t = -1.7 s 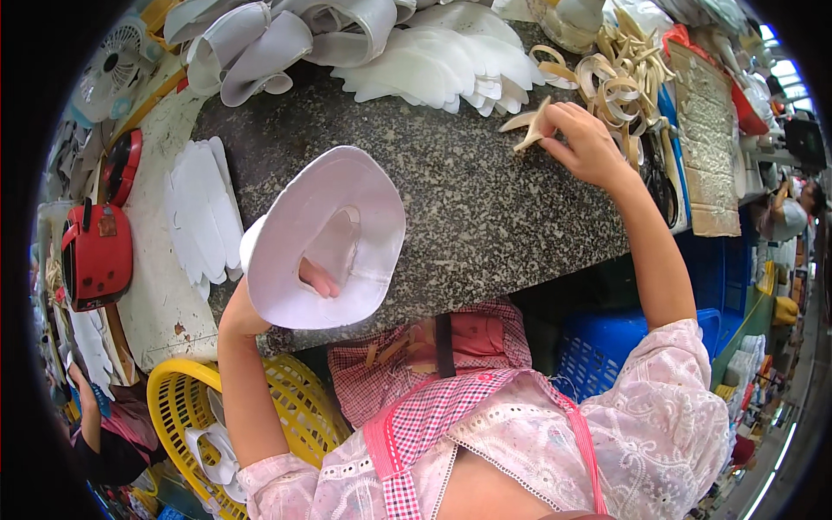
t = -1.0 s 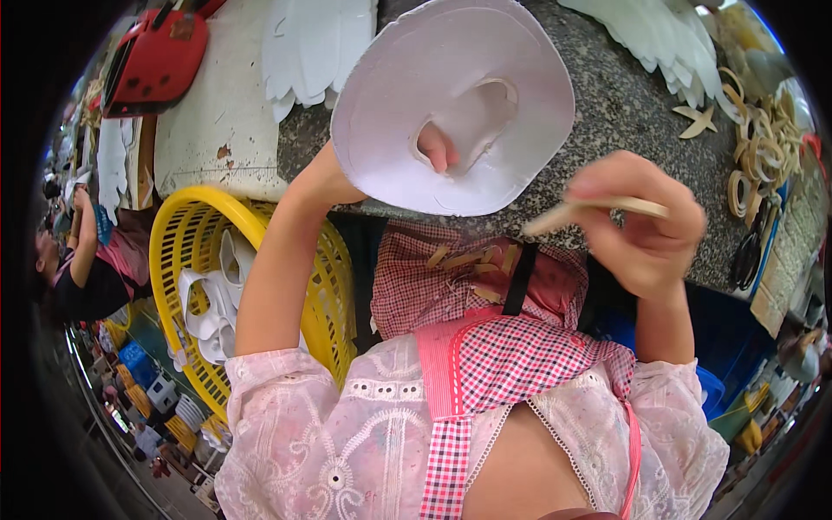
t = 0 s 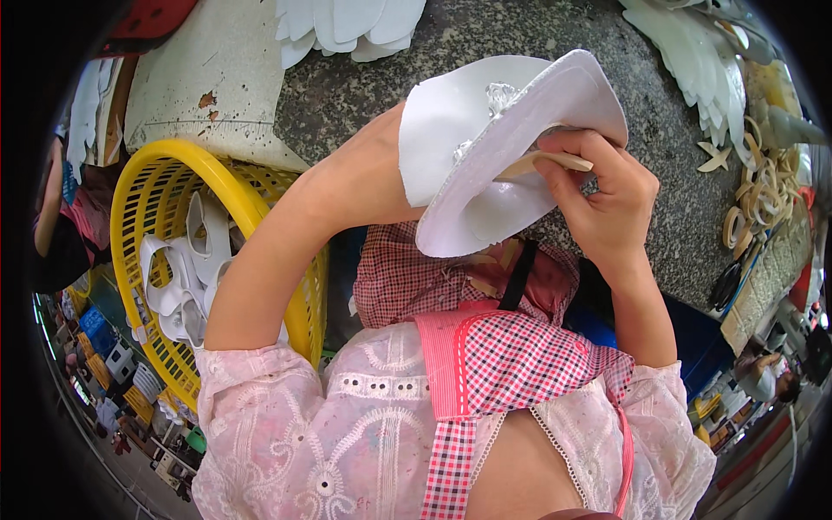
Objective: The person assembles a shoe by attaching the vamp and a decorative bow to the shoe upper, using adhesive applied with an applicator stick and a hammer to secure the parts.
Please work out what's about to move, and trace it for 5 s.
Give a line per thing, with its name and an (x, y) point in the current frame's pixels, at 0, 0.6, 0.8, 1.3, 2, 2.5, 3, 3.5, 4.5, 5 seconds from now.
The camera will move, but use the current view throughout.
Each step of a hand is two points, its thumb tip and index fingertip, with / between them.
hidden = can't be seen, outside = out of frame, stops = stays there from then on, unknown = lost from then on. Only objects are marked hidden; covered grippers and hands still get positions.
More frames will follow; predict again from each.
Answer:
white shoe upper with rhinestone bow: (510, 146) (514, 152) (524, 141) (521, 137) (503, 127) (504, 153) (505, 147) (507, 148) (538, 120) (542, 89)
flat beige strip: (543, 160) (558, 160) (559, 158) (533, 153) (564, 175) (536, 168) (529, 160) (527, 160) (533, 140) (535, 131)
left hand: (472, 191)/(483, 182) (484, 185)/(502, 150) (489, 189)/(515, 155) (479, 189)/(526, 148) (476, 202)/(511, 161) (489, 196)/(516, 162) (491, 192)/(525, 151) (492, 189)/(516, 163) (481, 185)/(498, 157) (477, 167)/(506, 134)
right hand: (544, 164)/(548, 147) (543, 154)/(551, 141) (556, 168)/(558, 145) (554, 140)/(555, 126) (584, 155)/(580, 141) (559, 158)/(558, 147) (556, 151)/(554, 138) (547, 137)/(549, 122) (559, 130)/(566, 110) (556, 133)/(562, 111)

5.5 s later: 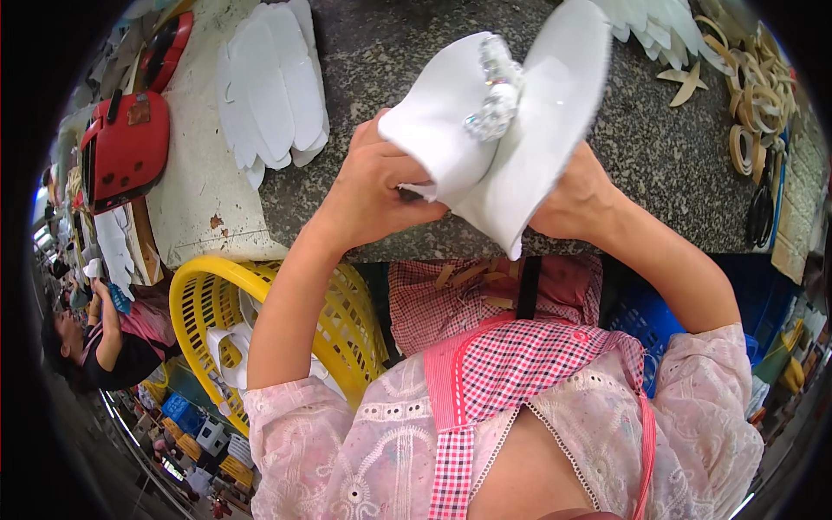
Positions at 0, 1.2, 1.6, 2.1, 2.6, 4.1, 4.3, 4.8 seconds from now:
white shoe upper with rhinestone bow: (501, 123) (634, 116) (616, 108) (620, 112) (611, 120) (532, 120) (541, 116) (543, 132)
left hand: (429, 211)/(434, 183) (598, 210)/(585, 156) (540, 210)/(553, 174) (528, 194)/(529, 158) (539, 175)/(532, 161) (535, 193)/(539, 159) (534, 193)/(535, 168) (542, 225)/(556, 180)
right hand: (500, 181)/(487, 148) (667, 184)/(622, 91) (674, 156)/(612, 72) (598, 156)/(611, 131) (620, 168)/(626, 106) (603, 155)/(585, 103) (589, 159)/(597, 129) (618, 168)/(610, 124)

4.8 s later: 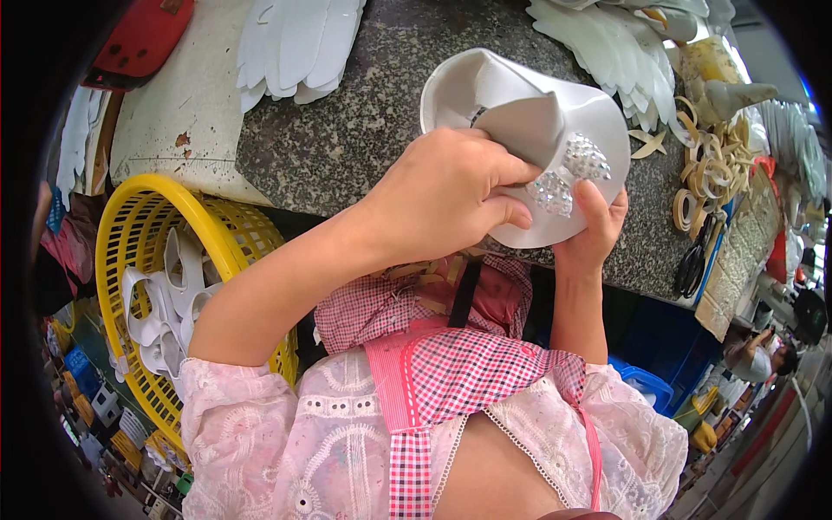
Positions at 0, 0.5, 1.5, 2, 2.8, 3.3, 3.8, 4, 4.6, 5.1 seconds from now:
white shoe upper with rhinestone bow: (530, 140) (545, 130) (542, 152) (528, 134) (536, 148) (548, 152) (583, 142) (570, 190) (570, 79) (527, 110)
left hand: (511, 213)/(533, 178) (523, 213)/(548, 175) (517, 209)/(505, 186) (520, 171)/(499, 160) (579, 103)/(563, 118) (572, 101)/(557, 114) (570, 171)/(566, 140) (543, 210)/(549, 187) (518, 170)/(540, 161) (457, 161)/(498, 139)
right hand: (583, 187)/(584, 153) (578, 172)/(575, 144) (556, 186)/(565, 158) (537, 161)/(548, 136) (595, 136)/(575, 97) (596, 156)/(581, 108) (620, 182)/(600, 156) (663, 234)/(656, 223) (555, 190)/(565, 183) (530, 201)/(526, 159)

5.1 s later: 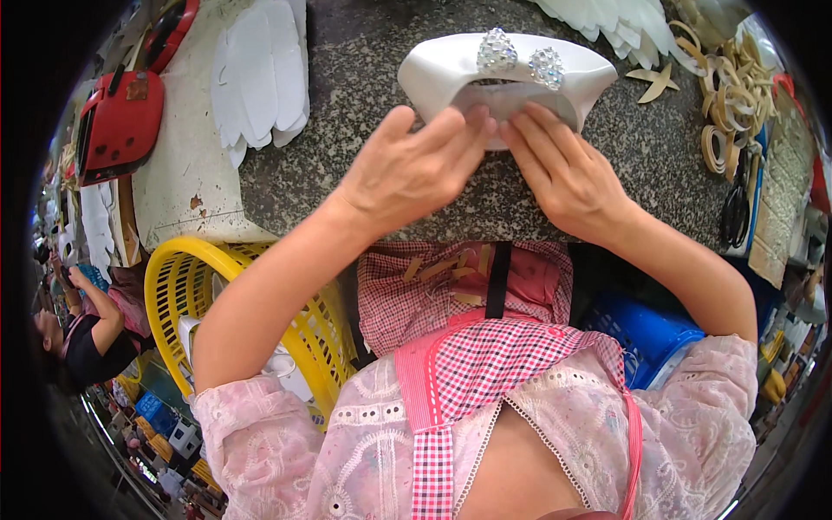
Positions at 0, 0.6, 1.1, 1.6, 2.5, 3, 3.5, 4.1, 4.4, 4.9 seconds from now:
white shoe upper with rhinestone bow: (504, 81) (487, 68) (477, 40) (578, 149) (463, 71) (473, 86) (447, 80) (478, 74) (467, 84) (466, 79)
left hand: (448, 154)/(482, 120) (450, 133)/(465, 115) (481, 120)/(484, 105) (518, 208)/(534, 171) (450, 150)/(463, 122) (427, 173)/(455, 135) (432, 211)/(444, 157) (448, 147)/(465, 124) (452, 157)/(454, 143) (423, 125)/(423, 121)
right hand: (538, 175)/(520, 133) (530, 135)/(524, 113) (526, 120)/(530, 112) (718, 149)/(671, 109) (510, 144)/(499, 113) (537, 156)/(518, 126) (509, 157)/(491, 123) (513, 159)/(505, 130) (487, 150)/(487, 129) (466, 145)/(472, 114)

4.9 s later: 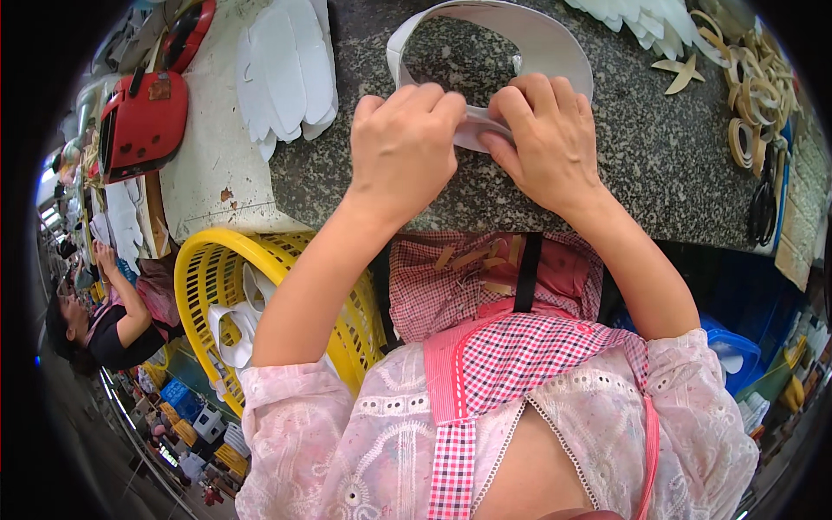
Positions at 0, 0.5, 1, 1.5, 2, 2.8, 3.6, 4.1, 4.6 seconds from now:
white shoe upper with rhinestone bow: (490, 71) (484, 76) (478, 82) (481, 92) (496, 84) (556, 134) (543, 139) (527, 132) (526, 137)
left hand: (450, 118)/(450, 114) (450, 119)/(453, 108) (434, 134)/(446, 121) (422, 187)/(445, 128) (437, 150)/(465, 117) (492, 62)/(501, 57) (452, 84)/(490, 132) (438, 86)/(493, 89) (488, 118)/(498, 101)
right hand: (493, 137)/(498, 106) (481, 122)/(485, 98) (498, 145)/(488, 125) (513, 215)/(493, 145) (585, 180)/(557, 135) (645, 45)/(593, 54) (609, 118)/(580, 89) (607, 77)/(578, 76) (595, 89)/(579, 89)

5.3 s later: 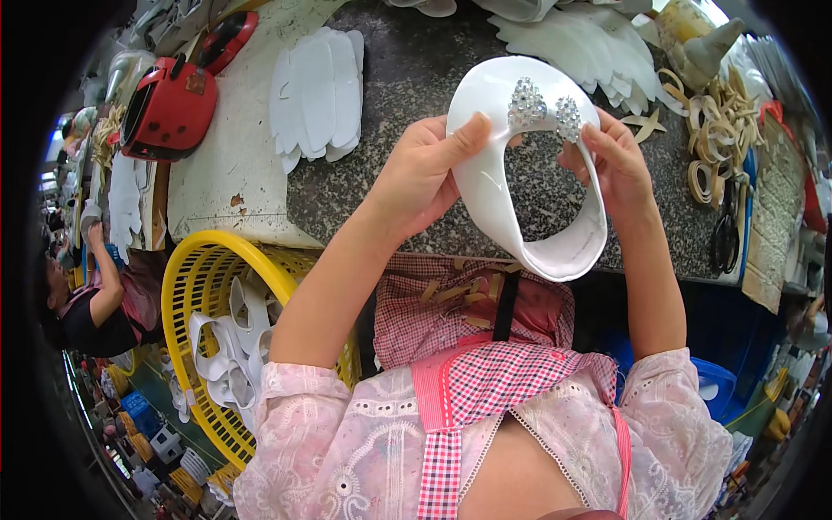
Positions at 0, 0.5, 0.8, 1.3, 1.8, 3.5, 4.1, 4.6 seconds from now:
white shoe upper with rhinestone bow: (526, 164) (526, 196) (527, 214) (529, 200) (523, 206) (525, 219) (553, 209) (564, 153)
wooden-handled hammer: (742, 204) (742, 204) (742, 204) (758, 211) (664, 138) (661, 189) (747, 199) (764, 211)
left hand: (475, 109)/(504, 125) (500, 147)/(488, 119) (503, 195)/(537, 175) (528, 238)/(543, 191) (523, 232)/(530, 186) (533, 255)/(531, 236) (512, 181)/(526, 152) (506, 162)/(496, 112)
right hand: (588, 126)/(567, 118) (580, 203)/(563, 173) (593, 204)/(597, 189) (758, 215)/(755, 216) (655, 190)/(647, 165) (647, 226)/(649, 214) (742, 210)/(746, 215) (595, 167)/(582, 141)

